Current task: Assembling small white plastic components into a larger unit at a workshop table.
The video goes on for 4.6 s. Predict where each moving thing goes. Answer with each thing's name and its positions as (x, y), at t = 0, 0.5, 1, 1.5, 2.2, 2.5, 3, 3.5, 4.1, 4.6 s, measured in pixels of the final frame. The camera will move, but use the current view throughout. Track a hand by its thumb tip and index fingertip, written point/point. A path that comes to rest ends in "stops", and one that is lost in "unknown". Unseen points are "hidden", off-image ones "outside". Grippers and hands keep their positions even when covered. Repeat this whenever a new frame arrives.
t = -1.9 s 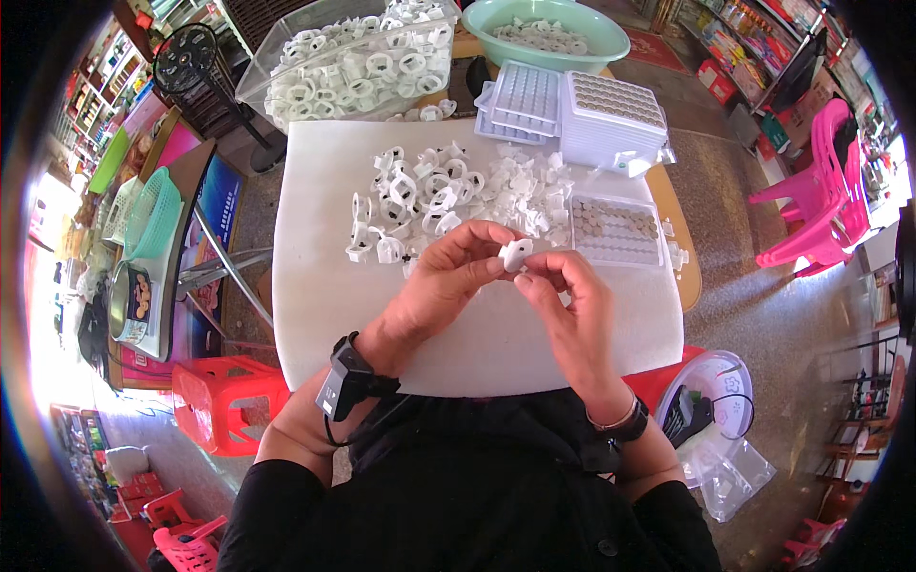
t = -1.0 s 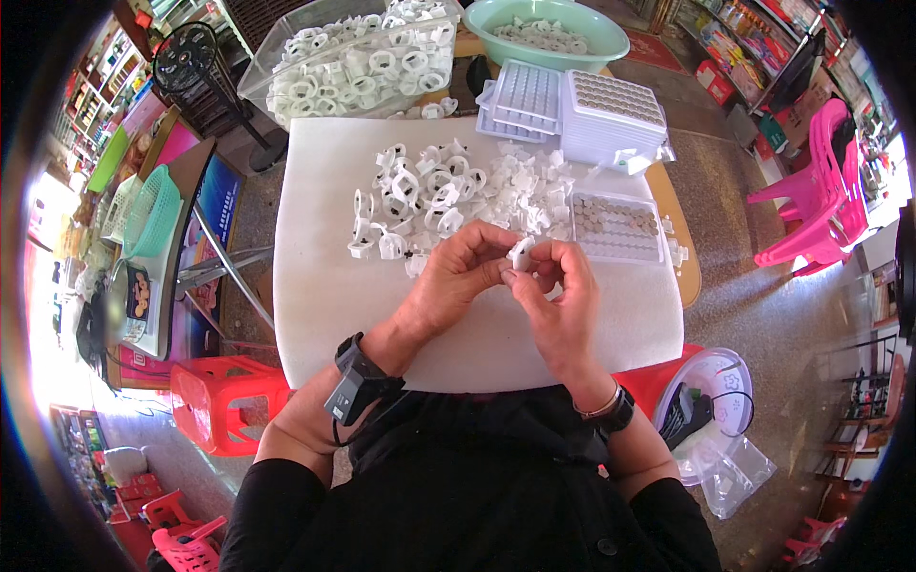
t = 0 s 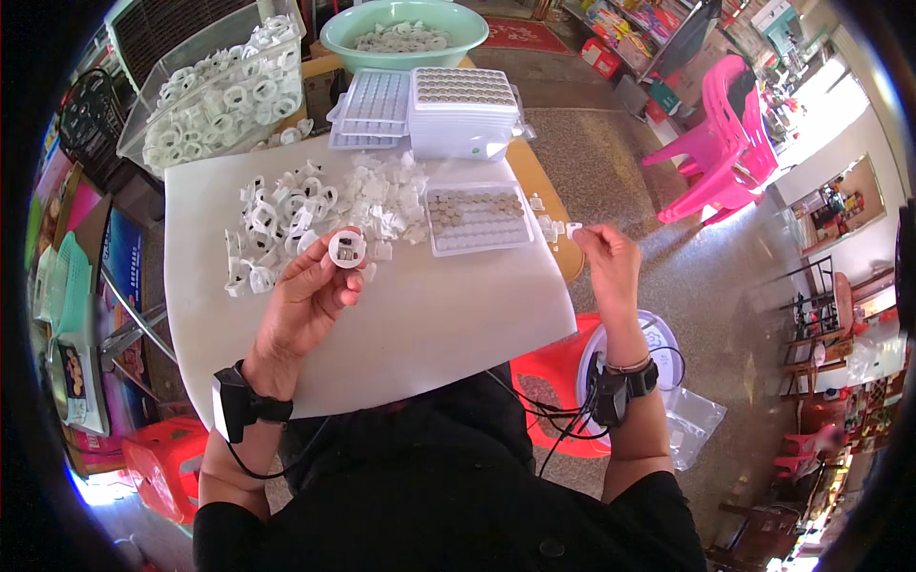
round white plastic light housing: (346, 249) (357, 260) (356, 272) (357, 279) (312, 230) (321, 233) (334, 238) (361, 248) (366, 265) (374, 265)
left hand: (326, 257)/(351, 231) (329, 252)/(359, 258) (330, 262)/(370, 257) (332, 267)/(374, 259) (294, 235)/(315, 231) (298, 238)/(323, 232) (313, 246)/(335, 227) (335, 252)/(361, 235) (342, 263)/(371, 245) (354, 266)/(379, 252)
right hand: (579, 233)/(580, 234) (544, 242)/(550, 232) (356, 302)/(352, 253) (351, 302)/(361, 256) (383, 270)/(380, 254) (414, 279)/(414, 269) (428, 300)/(409, 290) (422, 289)/(415, 281) (393, 279)/(377, 266) (390, 273)/(379, 253)

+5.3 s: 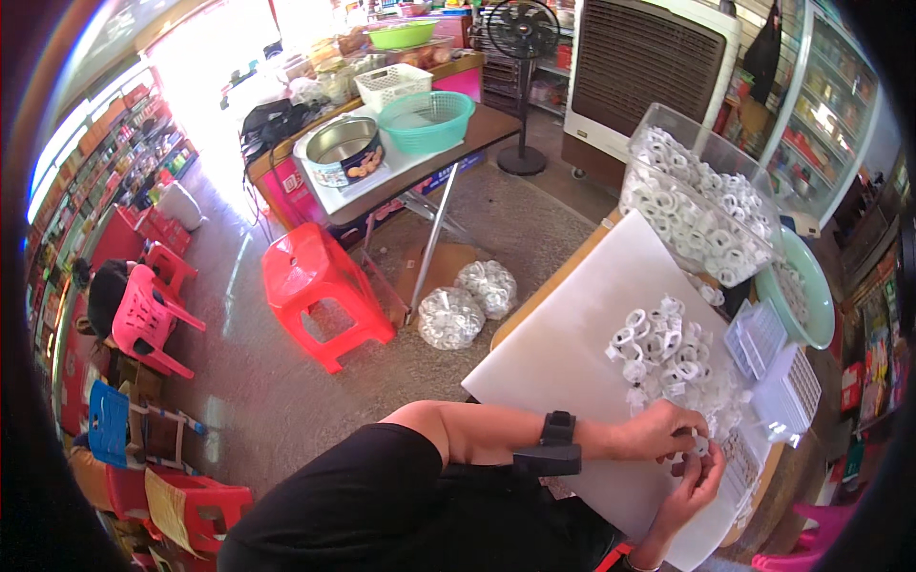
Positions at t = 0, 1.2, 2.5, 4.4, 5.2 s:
round white plastic light housing: (698, 445) (834, 310) hidden hidden hidden
round white plastic light housing: hidden hidden (668, 459) (695, 458) (686, 471)
left hand: (690, 444)/(700, 436) (688, 448)/(691, 448) (658, 451)/(671, 444) (695, 445)/(706, 451) (686, 461)/(692, 465)
right hand: (699, 458)/(708, 443) (838, 343)/(837, 331) (678, 470)/(686, 458) (700, 469)/(707, 467) (687, 473)/(698, 468)

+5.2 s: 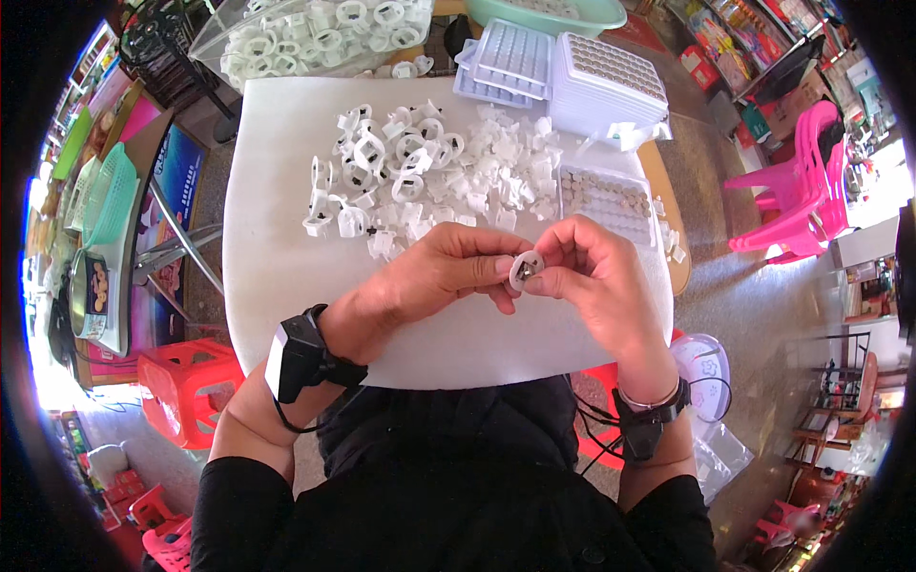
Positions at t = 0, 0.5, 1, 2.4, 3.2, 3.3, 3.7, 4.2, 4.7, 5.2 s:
round white plastic light housing: (527, 270) (521, 262) (525, 270) (526, 264) (519, 260) (522, 259) (520, 252) (529, 265) (526, 281) (516, 266)
left hand: (511, 262)/(536, 254) (502, 249)/(533, 248) (508, 256)/(538, 255) (516, 256)/(536, 250) (506, 251)/(526, 243) (506, 249)/(526, 243) (504, 244)/(530, 238) (511, 265)/(536, 246) (521, 285)/(544, 248) (504, 240)/(522, 257)
right hand: (529, 274)/(539, 256) (538, 269)/(536, 258) (546, 272)/(548, 263) (539, 262)/(550, 251) (592, 199)/(591, 193) (593, 203)/(593, 197) (542, 256)/(547, 245) (537, 263)/(537, 237) (537, 279)/(536, 259) (535, 266)/(533, 248)

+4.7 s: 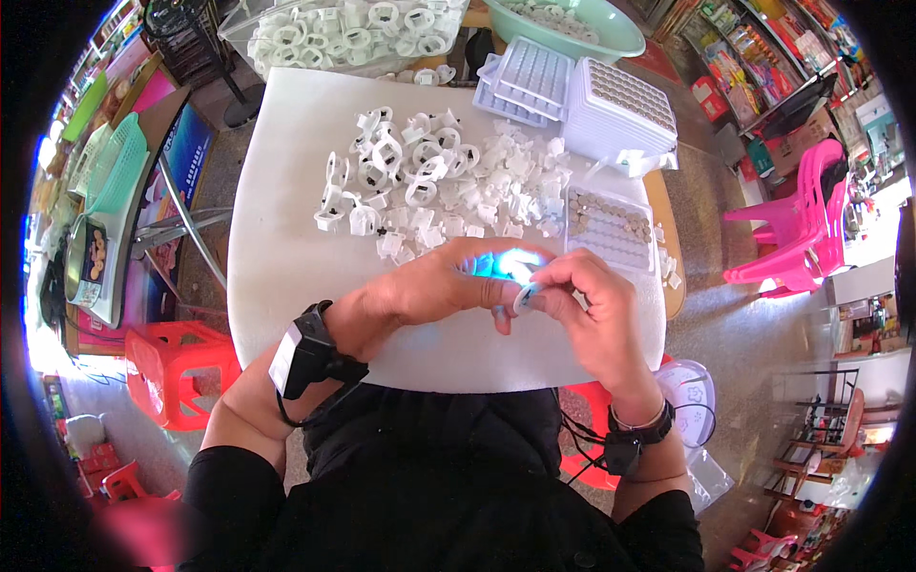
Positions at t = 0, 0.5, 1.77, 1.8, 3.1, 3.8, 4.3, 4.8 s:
round white plastic light housing: (527, 296) (519, 281) (543, 247) (537, 246) (528, 214) (546, 216) (548, 203) (553, 206)
left hand: (522, 299)/(546, 266) (510, 255)/(525, 273) (517, 250)/(538, 242) (519, 247)/(540, 237) (505, 221)/(522, 207) (520, 226)/(536, 216) stops
right hand: (537, 295)/(538, 276) (537, 282)/(537, 265) (550, 256)/(548, 243) (558, 251)/(555, 240) (540, 235)/(538, 225) (558, 229)/(556, 223) (566, 218)/(561, 201) (577, 224)/(574, 202)

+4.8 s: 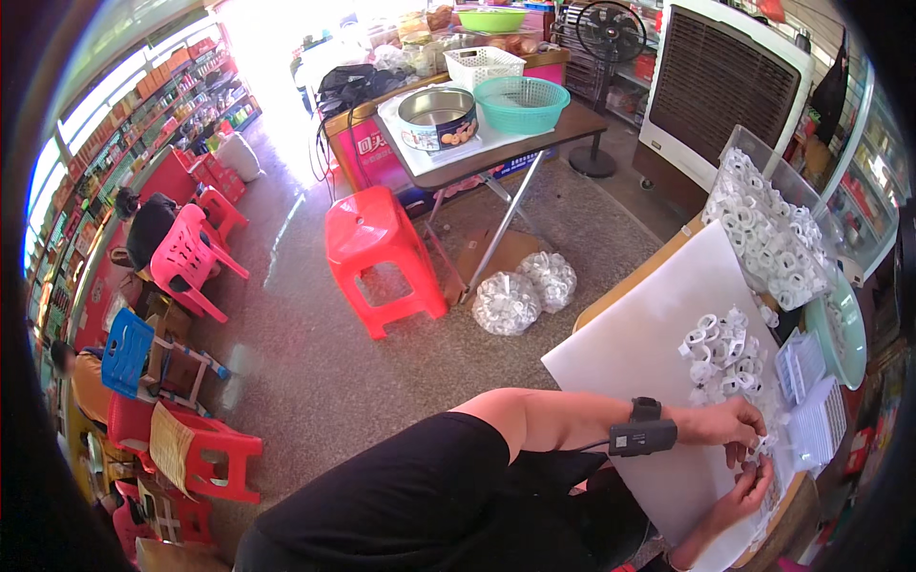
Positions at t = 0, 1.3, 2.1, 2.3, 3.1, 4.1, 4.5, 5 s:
right hand: (755, 468)/(764, 455) (751, 470)/(755, 467) (724, 470)/(732, 467) (724, 471)/(731, 467) (731, 484)/(732, 482) (724, 487)/(729, 487) (728, 483)/(735, 474) (738, 494)/(743, 483)

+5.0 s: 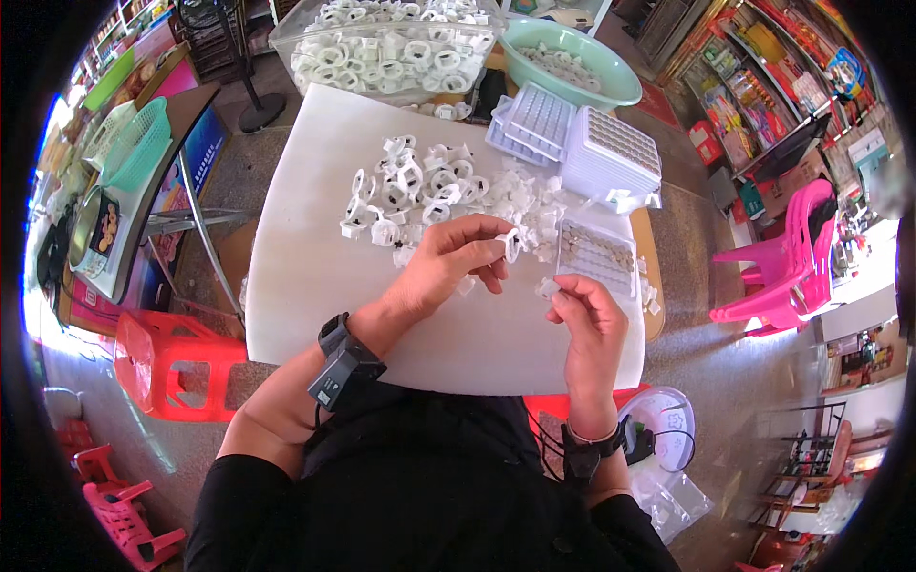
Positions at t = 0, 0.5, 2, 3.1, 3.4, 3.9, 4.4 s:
round white plastic light housing: (511, 245) (514, 242) (514, 257) (539, 252) (536, 249) (531, 252) (537, 247)
small white plastic cover: (548, 289) hidden (521, 260) (544, 253) stops
left hand: (498, 242)/(512, 235) (496, 241)/(508, 233) (497, 258)/(520, 245) (524, 259)/(529, 250) (523, 258)/(525, 251) (523, 253)/(517, 257) (525, 258)/(526, 249)
right hand: (561, 297)/(557, 282) (536, 310)/(533, 296) (535, 274)/(540, 253) (547, 261)/(545, 245) (543, 260)/(540, 246) (540, 257)/(533, 254) (546, 254)/(541, 247)

